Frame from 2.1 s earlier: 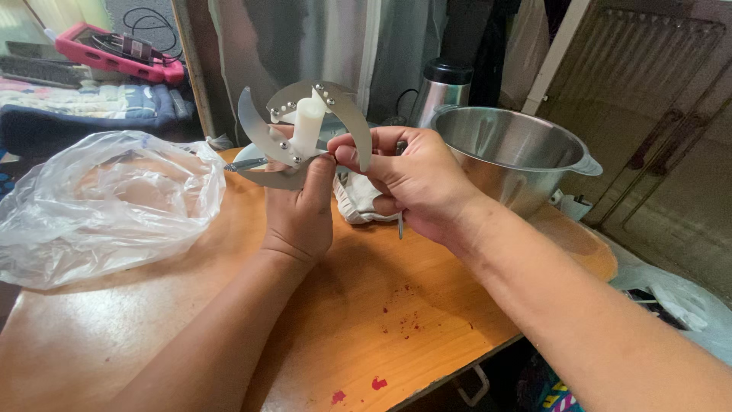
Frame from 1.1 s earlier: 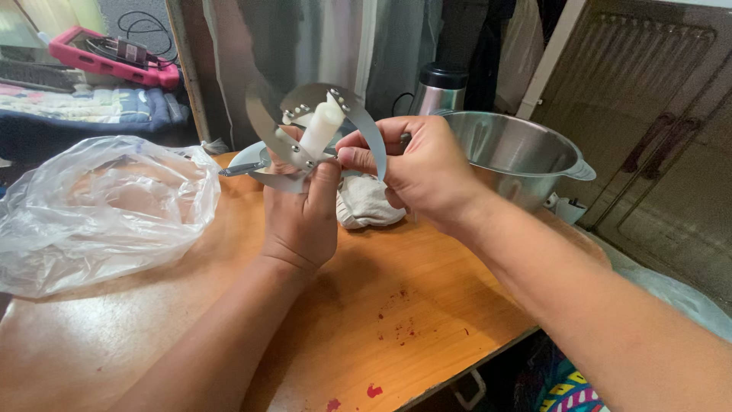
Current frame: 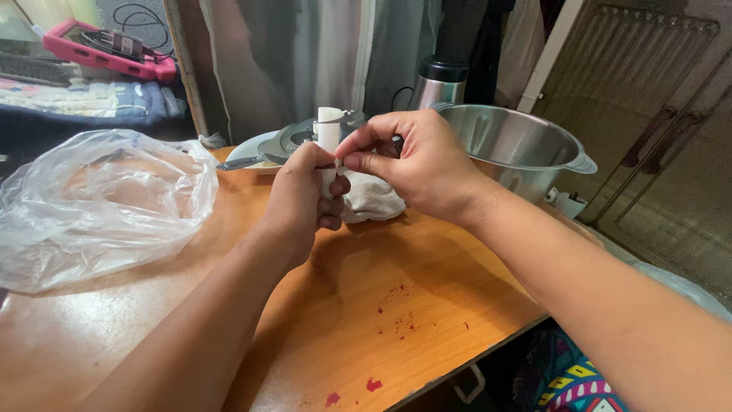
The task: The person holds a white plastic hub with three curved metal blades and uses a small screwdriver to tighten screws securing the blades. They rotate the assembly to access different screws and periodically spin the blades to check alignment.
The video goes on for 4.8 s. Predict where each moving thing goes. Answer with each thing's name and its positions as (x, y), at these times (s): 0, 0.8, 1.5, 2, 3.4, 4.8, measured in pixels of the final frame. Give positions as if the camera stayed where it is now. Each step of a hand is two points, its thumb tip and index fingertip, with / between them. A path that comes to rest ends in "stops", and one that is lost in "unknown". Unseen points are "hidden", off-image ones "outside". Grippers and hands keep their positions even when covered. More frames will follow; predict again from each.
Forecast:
white plastic hub with curved metal blades: (328, 140) (329, 139) (328, 139) (328, 138) (338, 133) (349, 137)
small screwdriver with black handle: (397, 142) (405, 140) (402, 149) (404, 148) (433, 195) (428, 196)
left hand: (327, 156)/(331, 171) (330, 156)/(334, 170) (329, 157)/(333, 174) (329, 158)/(334, 175) (366, 152)/(354, 173) (363, 163)/(359, 154)
right hand: (347, 160)/(341, 155) (350, 161)/(347, 158) (348, 167)/(342, 159) (350, 166)/(343, 159) (363, 153)/(364, 155) (368, 150)/(370, 153)

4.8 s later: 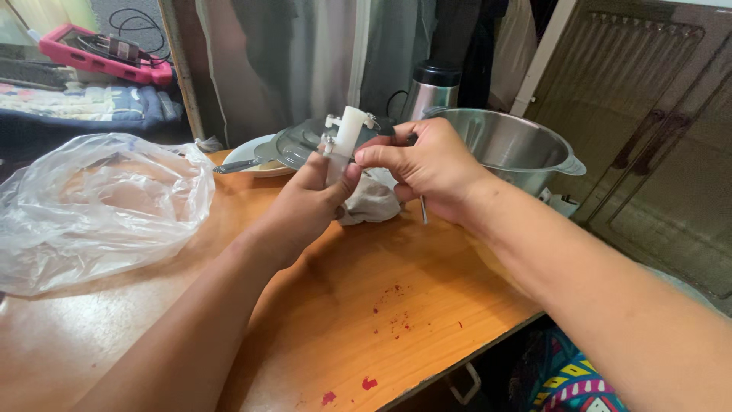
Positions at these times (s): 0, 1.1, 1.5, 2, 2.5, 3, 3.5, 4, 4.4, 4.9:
white plastic hub with curved metal blades: (344, 142) (327, 144) (292, 141) (296, 144) (313, 134) (330, 111) (346, 110) (323, 132) (326, 136) (312, 134)
small screwdriver with black handle: (422, 199) (389, 158) (383, 184) (376, 211) (395, 219) (398, 190) (412, 184) (409, 186) (405, 122) (392, 129)
left hand: (358, 167)/(354, 158) (322, 150)/(327, 137) (291, 152)/(286, 152) (294, 158)/(292, 153) (309, 145)/(301, 135) (359, 144)/(347, 122) (351, 165)/(343, 114) (344, 150)/(342, 134) (340, 149)/(338, 142) (331, 152)/(330, 139)
right hand: (362, 154)/(365, 158) (339, 163)/(337, 160) (348, 178)/(354, 174) (351, 215)/(347, 204) (343, 152)/(339, 159) (357, 116)/(357, 127) (369, 117)/(366, 121) (351, 130)/(353, 137) (348, 141)/(352, 143) (339, 157)/(329, 136)

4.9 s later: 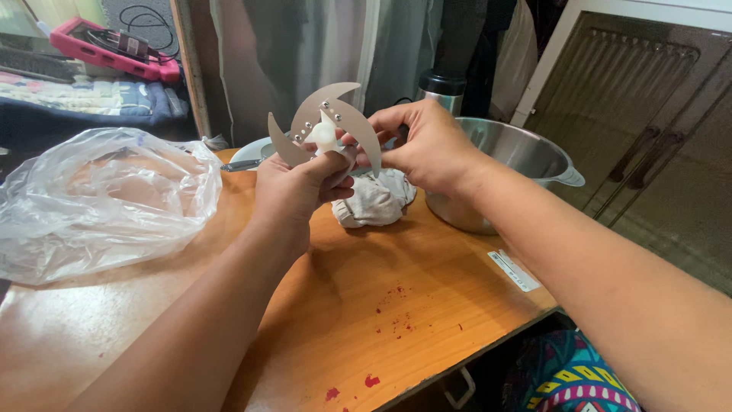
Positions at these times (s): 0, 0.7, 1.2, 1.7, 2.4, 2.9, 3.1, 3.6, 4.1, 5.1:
white plastic hub with curved metal blades: (325, 136) (318, 138) (321, 140) (322, 139) (320, 139) (322, 142) (321, 140) (316, 140) (300, 142) (325, 142)
small screwdriver with black handle: (403, 135) (398, 134) (398, 137) (409, 161) (422, 190) (420, 186) (419, 184) (424, 196) hidden hidden
left hand: (342, 155)/(341, 141) (340, 159)/(336, 136) (340, 158)/(340, 138) (342, 155)/(338, 137) (346, 163)/(337, 141) (339, 159)/(337, 147) (338, 153)/(333, 142) (328, 154)/(326, 139) (311, 159)/(309, 144) (338, 159)/(332, 149)
right hand: (351, 160)/(341, 139) (351, 160)/(349, 146) (354, 159)/(348, 151) (360, 158)/(353, 145) (361, 162)/(363, 168) (353, 155)/(358, 164) (353, 155)/(360, 166) (357, 161)/(363, 170) (359, 212)/(353, 204) (347, 156)/(346, 151)

